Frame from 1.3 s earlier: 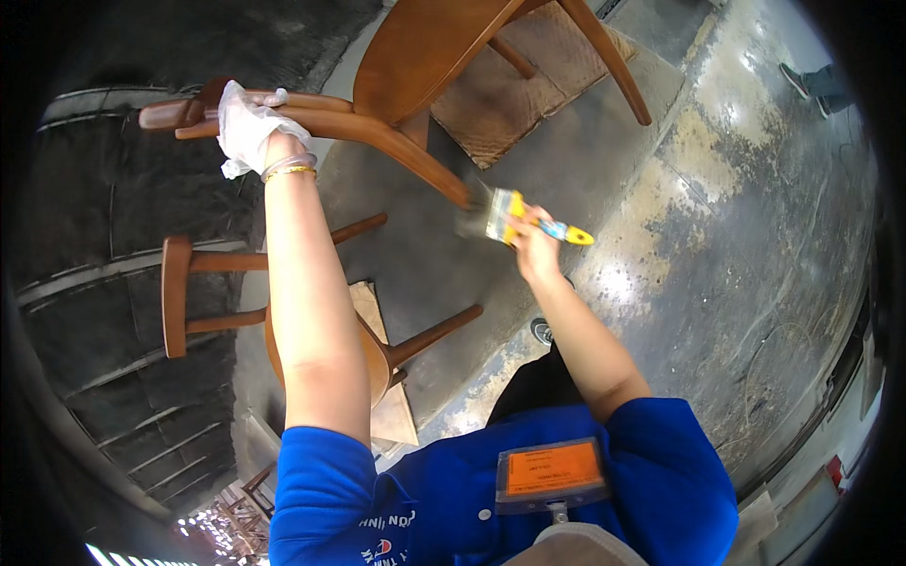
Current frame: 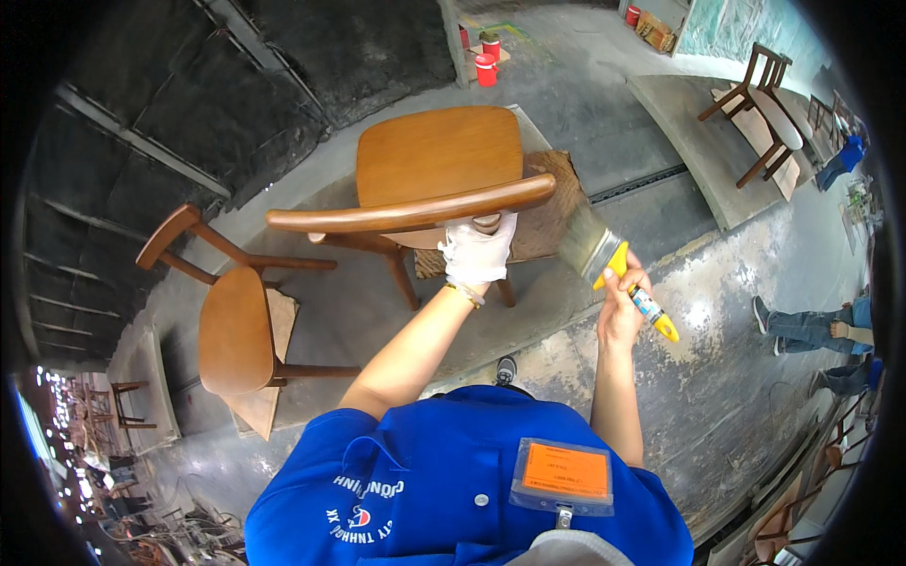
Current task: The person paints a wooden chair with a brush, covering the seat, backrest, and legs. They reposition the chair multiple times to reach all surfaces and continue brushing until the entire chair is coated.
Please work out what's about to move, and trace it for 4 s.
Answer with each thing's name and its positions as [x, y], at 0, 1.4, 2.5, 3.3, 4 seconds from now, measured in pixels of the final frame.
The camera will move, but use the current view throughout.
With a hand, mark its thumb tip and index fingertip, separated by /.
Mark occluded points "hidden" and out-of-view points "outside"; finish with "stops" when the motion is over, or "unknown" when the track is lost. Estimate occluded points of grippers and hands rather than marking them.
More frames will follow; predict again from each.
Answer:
yellow-handled paintbrush: [614, 266] [362, 265] [643, 214] [651, 213] [597, 262]
brown wooden chair: [439, 177] [475, 175] stops
left hand: [506, 208]/[496, 214] [358, 391]/[352, 382] [352, 389]/[350, 385] [389, 365]/[382, 356] [356, 382]/[351, 373]
right hand: [606, 274]/[623, 286] [362, 272]/[355, 282] [627, 199]/[643, 215] [645, 203]/[654, 222] [596, 249]/[597, 269]

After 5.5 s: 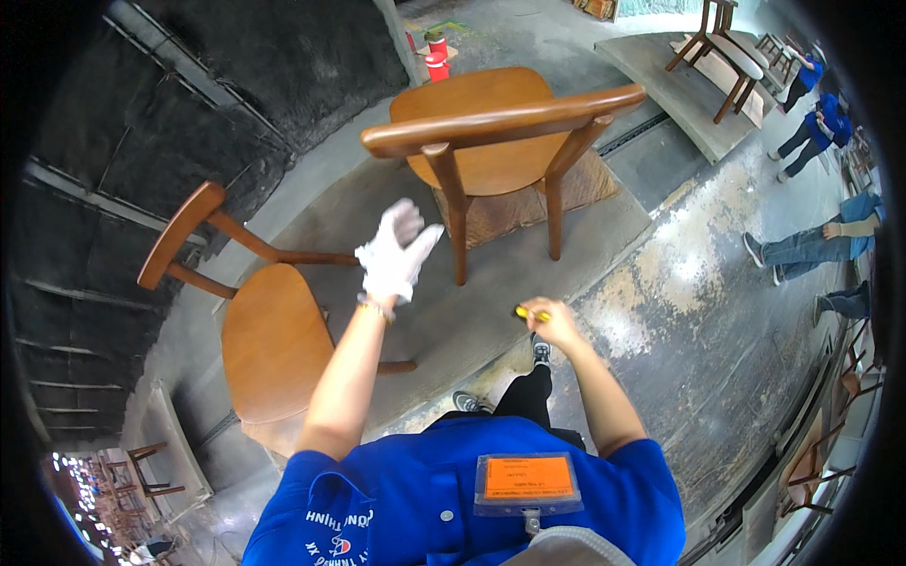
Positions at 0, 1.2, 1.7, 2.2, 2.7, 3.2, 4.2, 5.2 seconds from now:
yellow-handled paintbrush: [528, 313] [616, 233] [615, 212] [549, 75] [554, 128] [501, 139] [536, 119] [494, 88]
brown wooden chair: [484, 141] [495, 96] [487, 97] [471, 98] [474, 92] [482, 89] [484, 87] [527, 93]
left hand: [434, 234]/[411, 210] [388, 25]/[394, 43] [379, 12]/[380, 27] [377, 10]/[377, 24] [381, 8]/[384, 22] outside/[398, 12] outside/[416, 4] outside/[449, 3]
right hand: [532, 323]/[531, 322] [617, 222]/[618, 226] [611, 205]/[621, 205] [542, 76]/[552, 74] [542, 129]/[546, 139] [484, 133]/[493, 138] [530, 128]/[548, 128] [492, 105]/[485, 100]

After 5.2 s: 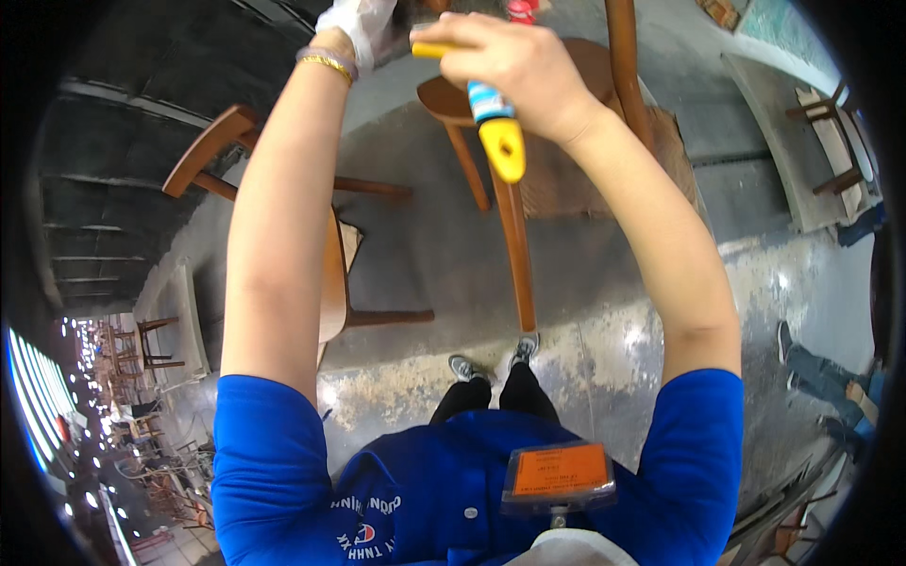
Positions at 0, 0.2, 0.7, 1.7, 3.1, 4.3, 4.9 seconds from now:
yellow-handled paintbrush: [478, 85] [533, 254] [551, 194] [590, 230] [708, 301] [717, 194] [640, 117]
brown wooden chair: [545, 92] [523, 71] [530, 78] [575, 89] [641, 130] [595, 109] [586, 80]
left hand: outside outside outside outside/[534, 2] [607, 215]/[592, 192] [565, 194]/[552, 183] [555, 152]/[548, 144]
right hand: [471, 107]/[459, 101] [532, 276]/[531, 276] [548, 228]/[558, 230] [587, 218]/[598, 217] [704, 296]/[715, 299] [712, 186]/[720, 195] [625, 102]/[633, 107]

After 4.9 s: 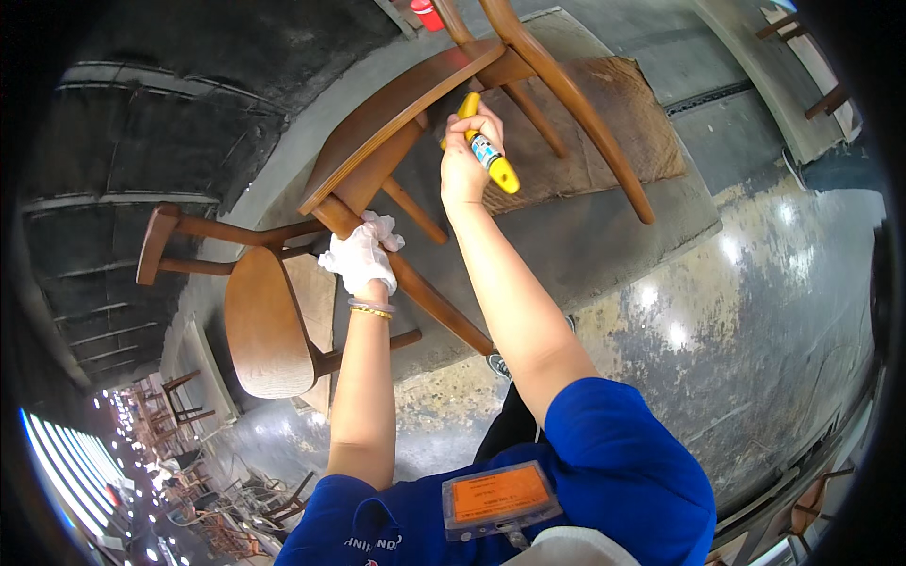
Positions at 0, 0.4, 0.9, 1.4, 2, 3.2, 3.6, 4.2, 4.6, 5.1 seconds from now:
yellow-handled paintbrush: [473, 133] [459, 160] [522, 318] [529, 295] [567, 257] [679, 365] [683, 342] [620, 281] [398, 262] [451, 251]
brown wooden chair: [399, 116] [405, 111] [441, 154] [456, 166] [474, 139] [543, 186] [520, 132] [562, 93] stops
left hand: [377, 222]/[366, 218] [395, 224]/[379, 215] [418, 274]/[424, 236] [456, 254]/[428, 248] [457, 237]/[426, 224] [525, 328]/[506, 297] [444, 246]/[429, 240] [485, 322]/[472, 316] [397, 400]/[404, 399] [423, 433]/[421, 433]
right hand: [450, 121]/[455, 126] [440, 161]/[464, 157] [514, 317]/[533, 313] [518, 297]/[534, 283] [559, 268]/[562, 263] [683, 373]/[683, 371] [676, 340]/[684, 345] [609, 282]/[618, 275] [400, 265]/[410, 254] [442, 248]/[458, 244]

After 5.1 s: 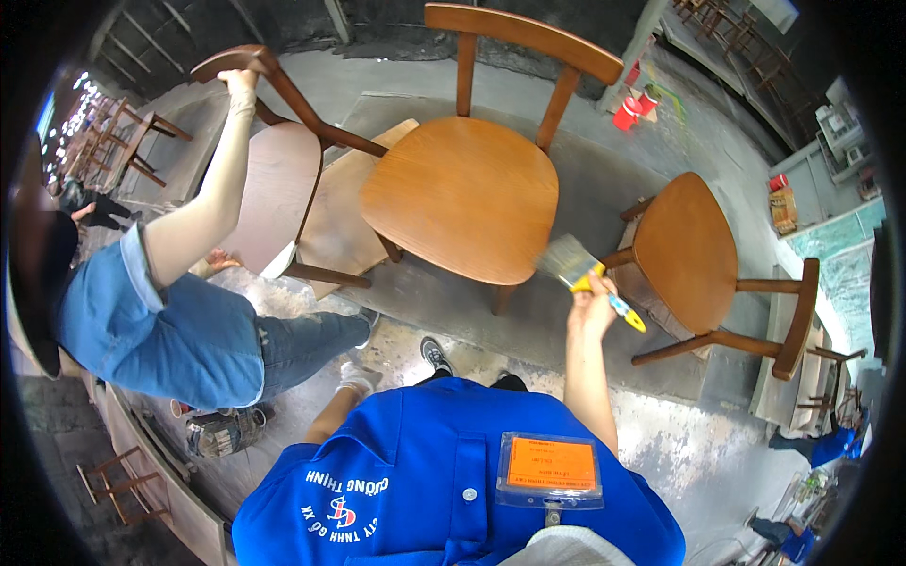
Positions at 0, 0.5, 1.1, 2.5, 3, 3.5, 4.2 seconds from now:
yellow-handled paintbrush: [590, 279] [597, 314] [603, 375] [553, 413] [581, 345] [606, 249] [618, 235]
left hand: [378, 373]/[370, 371] [397, 383]/[393, 384] [414, 430]/[408, 431] [392, 477]/[393, 475] [379, 445]/[382, 446] [376, 391]/[377, 395] [365, 316]/[354, 305]
right hand: [588, 272]/[598, 279] [590, 309]/[601, 308] [592, 392]/[599, 396] [550, 441]/[557, 430] [577, 338]/[586, 334] [604, 241]/[613, 242] [623, 224]/[627, 224]

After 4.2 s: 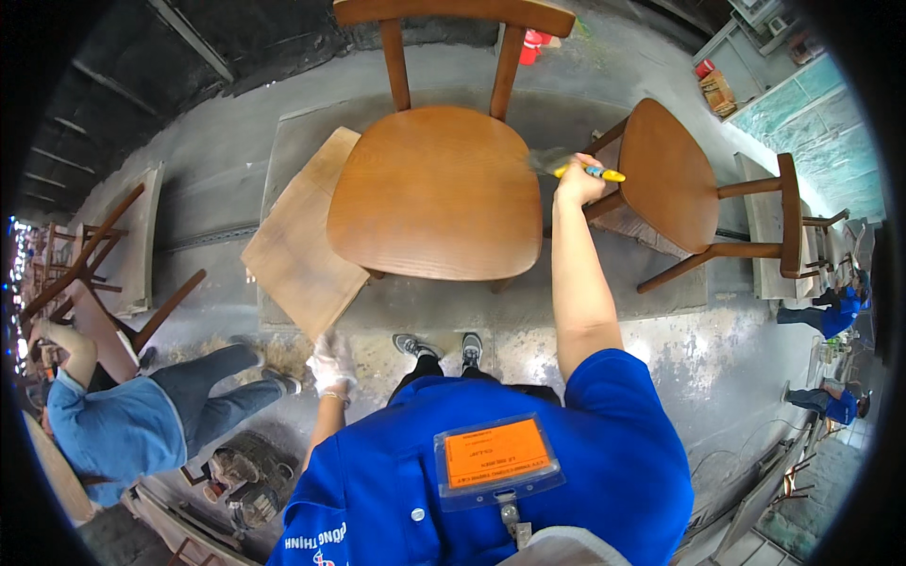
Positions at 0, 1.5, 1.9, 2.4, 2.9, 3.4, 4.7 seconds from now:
yellow-handled paintbrush: [569, 168] [581, 178] [585, 230] [578, 290] [488, 322] [422, 299] [420, 135]
left hand: [345, 339]/[331, 332] [382, 215]/[350, 198] [384, 215]/[351, 196] [382, 220]/[351, 209] [333, 264]/[323, 268] [334, 356]/[319, 364] [316, 353]/[315, 357]
right hand: [570, 155]/[574, 154] [581, 172]/[584, 172] [593, 219]/[597, 221] [594, 287]/[600, 292] [492, 333]/[498, 334] [424, 310]/[426, 306] [432, 140]/[429, 141]

